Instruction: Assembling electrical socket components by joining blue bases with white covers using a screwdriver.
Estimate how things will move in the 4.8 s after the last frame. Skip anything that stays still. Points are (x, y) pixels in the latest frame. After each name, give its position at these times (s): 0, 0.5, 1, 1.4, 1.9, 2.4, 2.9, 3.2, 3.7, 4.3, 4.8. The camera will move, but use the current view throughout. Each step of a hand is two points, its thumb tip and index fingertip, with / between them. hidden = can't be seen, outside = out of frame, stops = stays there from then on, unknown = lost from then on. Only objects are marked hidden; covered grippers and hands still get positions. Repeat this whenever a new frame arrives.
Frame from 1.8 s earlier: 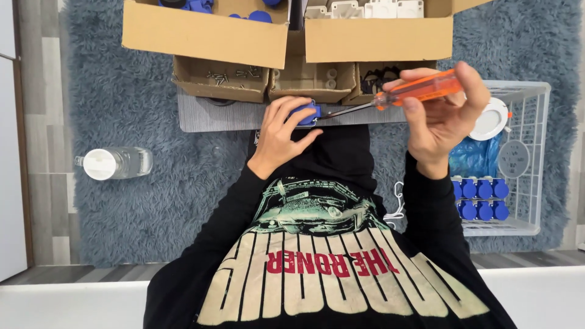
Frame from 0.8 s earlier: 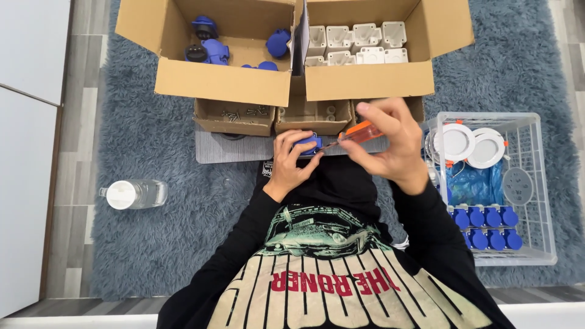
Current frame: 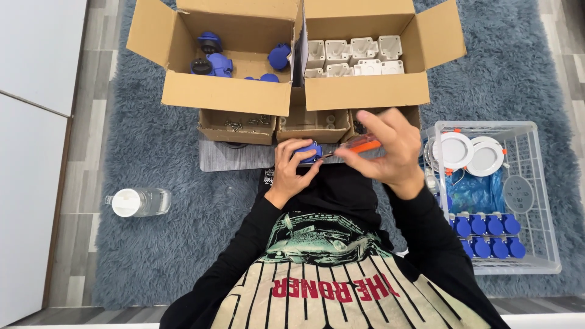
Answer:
orange-handled screwdriver: (353, 146) (349, 143) (353, 143) (349, 144) (341, 145) (348, 144) (346, 152) (349, 145) (344, 159) (345, 146) (323, 120)
right hand: (336, 147)/(359, 110) (341, 146)/(346, 119) (354, 151)/(353, 100) (335, 148)/(345, 121) (344, 148)/(335, 117) (319, 140)/(350, 113) (350, 154)/(340, 133) (330, 143)/(346, 124) (347, 162)/(331, 153) (337, 155)/(345, 122) (332, 124)/(352, 104)

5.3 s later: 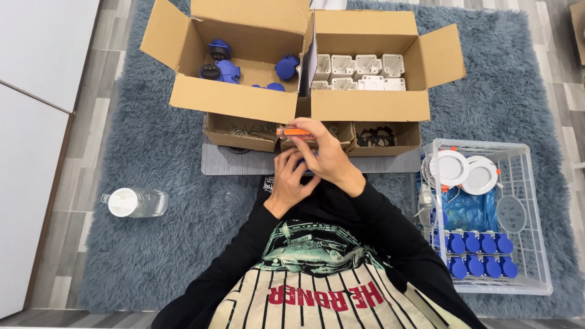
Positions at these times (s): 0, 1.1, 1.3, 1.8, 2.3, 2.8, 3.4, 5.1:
orange-handled screwdriver: (291, 133) (336, 134) (341, 136) (347, 139) (346, 145) (361, 147) (311, 169) (259, 165)
small metal screw: hidden (254, 131) (256, 134) (253, 138) (256, 143) (270, 164) hidden hidden
left hand: (320, 169)/(313, 164) (253, 129)/(257, 124) (250, 132)/(254, 131) (249, 143)/(246, 138) (254, 145)/(250, 141) (287, 169)/(278, 154) (307, 179)/(308, 157) (271, 175)/(243, 151)
right hand: (292, 139)/(295, 122) (356, 136)/(374, 122) (365, 137)/(381, 122) (379, 141)/(396, 128) (375, 147)/(394, 135) (393, 144)/(424, 118) (320, 183)/(328, 155) (465, 297)/(470, 327)

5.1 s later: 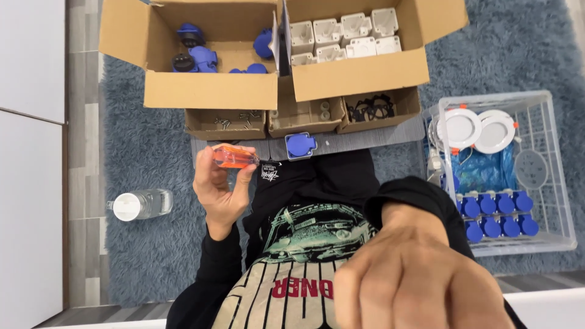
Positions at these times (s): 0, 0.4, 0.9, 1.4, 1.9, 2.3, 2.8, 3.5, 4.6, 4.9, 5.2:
orange-handled screwdriver: (238, 158) (238, 161) (235, 163) (235, 163) (234, 164) (234, 165) (229, 165) (229, 167) (230, 154) (237, 149) (258, 148)
left hand: (255, 164)/(212, 147) (249, 169)/(202, 148) (246, 168)/(197, 147) (245, 168)/(198, 148) (245, 170)/(197, 150) (245, 170)/(198, 151) (240, 169)/(190, 150) (240, 171)/(189, 153) (229, 160)/(174, 143) (239, 154)/(187, 133) (262, 157)/(228, 130)
right hand: (451, 314)/outside outside (472, 314)/(443, 314) (457, 301)/(433, 298) (427, 325)/(412, 314) (387, 309)/(379, 295) (361, 326)/(359, 309) (371, 283)/(375, 263) (296, 162)/(301, 147) stops

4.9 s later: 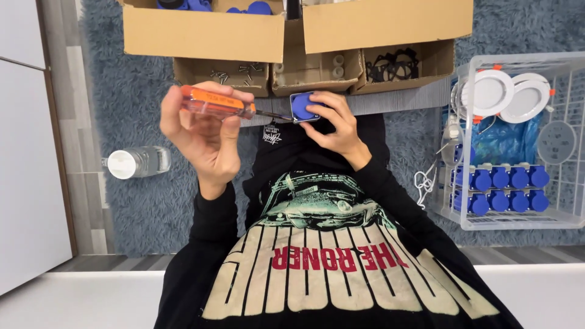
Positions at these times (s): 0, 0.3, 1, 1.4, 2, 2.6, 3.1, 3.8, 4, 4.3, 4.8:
orange-handled screwdriver: (230, 106) (254, 107) (287, 120) (291, 120) (289, 119) (288, 113) (294, 114) (294, 118) (298, 116) (299, 122) (295, 119)
left hand: (233, 112)/(168, 83) (260, 117)/(218, 83) (278, 117)/(303, 103) (289, 118)/(308, 99) (297, 126)/(311, 96) (309, 126)/(306, 93) (306, 123)/(307, 92) (303, 125)/(309, 95) (308, 123)/(310, 94) (317, 136)/(315, 95) (314, 134)/(310, 92)

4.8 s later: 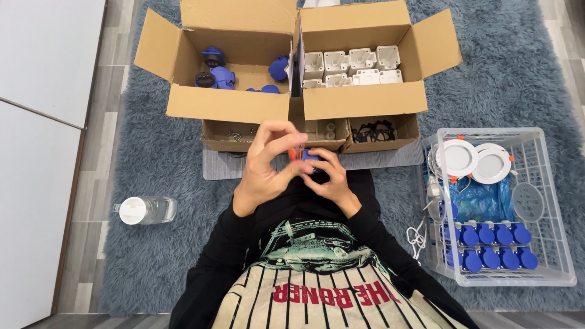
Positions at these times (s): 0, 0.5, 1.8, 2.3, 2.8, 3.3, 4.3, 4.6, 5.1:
left hand: (311, 166)/(308, 134) (307, 159)/(302, 129) (304, 156)/(310, 131) (305, 158)/(306, 131) (310, 161)/(305, 131) (296, 151)/(305, 128) stops

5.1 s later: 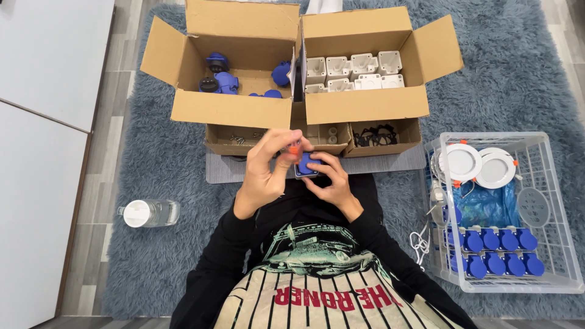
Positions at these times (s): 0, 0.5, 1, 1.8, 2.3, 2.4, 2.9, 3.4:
orange-handled screwdriver: (293, 151) (293, 155) (177, 143) (214, 134) (174, 167) (166, 178) (238, 189) (238, 183)
small metal screw: hidden hidden hidden hidden (240, 138) (245, 145) (318, 189) (315, 178)
left hand: (299, 156)/(305, 134) (302, 163)/(297, 136) (183, 141)/(133, 144) (223, 133)/(189, 131) (175, 166)/(115, 179) (161, 181)/(94, 193) (228, 196)/(170, 177) (230, 188)/(175, 171)
right hand: (303, 176)/(308, 165) (305, 175)/(310, 163) (305, 178)/(310, 165) (302, 176)/(306, 165) (303, 177)/(306, 165) (304, 177)/(307, 165) (320, 183)/(309, 172) (319, 181)/(317, 174)

